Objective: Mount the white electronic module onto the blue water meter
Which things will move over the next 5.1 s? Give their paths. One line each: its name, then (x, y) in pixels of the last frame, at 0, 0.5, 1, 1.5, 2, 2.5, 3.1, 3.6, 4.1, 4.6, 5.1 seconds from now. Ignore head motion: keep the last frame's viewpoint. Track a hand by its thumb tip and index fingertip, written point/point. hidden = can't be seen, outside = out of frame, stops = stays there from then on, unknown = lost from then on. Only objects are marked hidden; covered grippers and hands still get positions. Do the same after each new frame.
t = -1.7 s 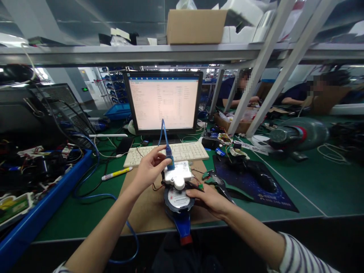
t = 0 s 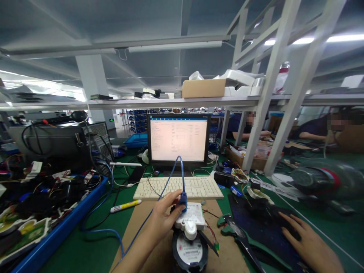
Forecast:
blue water meter: (190, 251) (190, 251) (190, 251) (190, 251) (190, 251) (190, 251) (190, 251) (190, 251) (189, 259) (169, 259) (142, 239)
blue cable with probe: (184, 201) (184, 202) (184, 202) (184, 202) (184, 202) (184, 202) (184, 203) (152, 192) (144, 227) (141, 230) hidden
white electronic module: (191, 216) (191, 216) (191, 216) (191, 216) (191, 216) (191, 216) (191, 216) (191, 216) (187, 213) (183, 211) (181, 208)
black plastic housing: hidden hidden hidden hidden hidden hidden hidden (174, 218) (174, 220) (165, 209) (158, 213)
left hand: (181, 207)/(183, 193) (181, 207)/(183, 193) (182, 207)/(183, 193) (182, 207)/(183, 194) (181, 208)/(183, 194) (181, 208)/(183, 194) (181, 208)/(183, 195) (153, 197)/(150, 184) (148, 238)/(150, 222) (151, 242)/(174, 251) (144, 241)/(133, 225)
right hand: (283, 226)/(280, 214) (283, 225)/(279, 214) (283, 225)/(278, 215) (284, 225)/(280, 215) (284, 226)/(280, 214) (284, 226)/(280, 215) (283, 225)/(279, 215) (281, 235)/(279, 215) (197, 247)/(194, 238) (189, 251)/(188, 244) (227, 256)/(225, 252)

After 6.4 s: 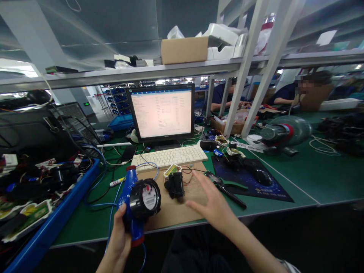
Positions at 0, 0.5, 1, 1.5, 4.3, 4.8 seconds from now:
blue water meter: (139, 203) (148, 198) (148, 194) (148, 194) (148, 194) (156, 195)
black plastic housing: (175, 186) (175, 186) (180, 181) (174, 145) hidden hidden
left hand: (128, 202)/(133, 195) (123, 193)/(122, 188) (185, 190)/(181, 168) (177, 142)/(172, 135) unknown
right hand: (190, 202)/(193, 173) (142, 212)/(149, 176) (195, 179)/(186, 172) (183, 167)/(181, 155) (241, 171)/(239, 163) (232, 156)/(237, 155)

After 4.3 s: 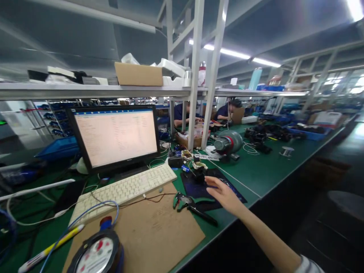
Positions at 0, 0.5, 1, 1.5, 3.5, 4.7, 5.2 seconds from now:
blue water meter: (98, 256) (112, 257) (126, 259) (139, 256) (133, 269) (134, 264) (136, 262)
white electronic module: (199, 165) (199, 165) (198, 172) (161, 227) (171, 232) stops
black plastic housing: (198, 176) (200, 175) (195, 144) (138, 215) (132, 223) (129, 227) (130, 224)
green-handled pliers: (191, 205) (191, 205) (191, 205) (191, 205) hidden (133, 185) (201, 186)
right hand: (207, 188)/(204, 179) (197, 171)/(202, 169) (197, 144)/(188, 152) (137, 207)/(138, 209) unknown

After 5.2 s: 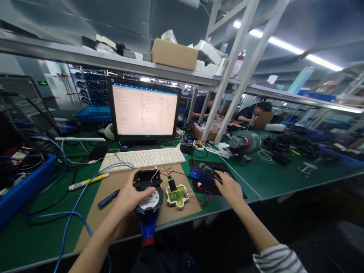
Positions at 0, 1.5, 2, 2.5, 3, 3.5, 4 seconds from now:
white electronic module: (177, 196) (178, 198) (176, 198) (178, 195) (178, 194) (193, 186) (172, 193)
green-handled pliers: (208, 171) (213, 179) stops
blue battery with wires: (195, 175) (195, 175) (195, 175) (195, 175) (195, 175) (203, 213) (150, 202)
left hand: (154, 186)/(141, 170) (166, 181)/(169, 184) (165, 183)/(169, 187) (164, 180)/(168, 182) (160, 172)/(161, 172) (172, 180)/(174, 176) (168, 159)/(169, 168)
right hand: (217, 179)/(215, 172) (172, 195)/(170, 184) (171, 196)/(168, 189) (180, 190)/(178, 175) (204, 202)/(200, 194) (196, 165)/(189, 159) (187, 162)/(177, 156)

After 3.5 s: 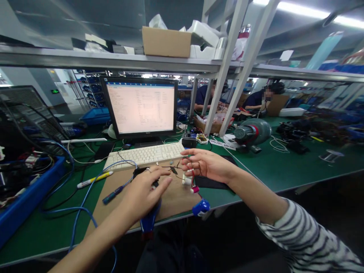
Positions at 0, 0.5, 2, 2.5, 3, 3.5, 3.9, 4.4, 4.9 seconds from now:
blue water meter: (149, 211) (149, 211) (149, 211) (149, 211) (149, 211) (147, 202) stops
white electronic module: (187, 181) (160, 190) (176, 185) (144, 173) stops
black plastic housing: (141, 174) hidden (144, 177) (143, 183) stops
blue battery with wires: (201, 208) (143, 199) (146, 176) hidden hidden hidden hidden hidden hidden
left hand: (165, 176)/(168, 172) (156, 156)/(158, 164) (139, 170)/(140, 170) (129, 176)/(133, 170) (114, 184)/(99, 176) (148, 183)/(138, 164) (145, 187)/(136, 165) stops
right hand: (190, 159)/(184, 153) (177, 157)/(170, 151) (180, 191)/(179, 185) (145, 165)/(146, 164) (147, 164)/(148, 160) (148, 181)/(150, 161) (147, 182)/(147, 164) (147, 183)/(150, 162) (147, 185)/(152, 161)

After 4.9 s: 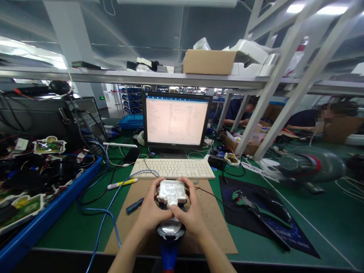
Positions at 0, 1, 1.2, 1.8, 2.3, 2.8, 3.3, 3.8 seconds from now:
black plastic housing: (171, 203) (169, 203) (170, 203) (167, 204) (166, 206) (165, 205) (164, 206) (170, 203)
left hand: (171, 210)/(164, 181) (174, 208)/(164, 180) (174, 208)/(164, 180) (175, 203)/(165, 180) (176, 203)/(165, 179) (177, 202)/(165, 179) (176, 202)/(165, 179) (171, 210)/(164, 180)
right hand: (174, 207)/(181, 180) (183, 208)/(185, 188) (188, 207)/(186, 189) (231, 224)/(236, 212) (269, 249)/(261, 271) (255, 254)/(240, 266) outside (169, 206)/(182, 174)

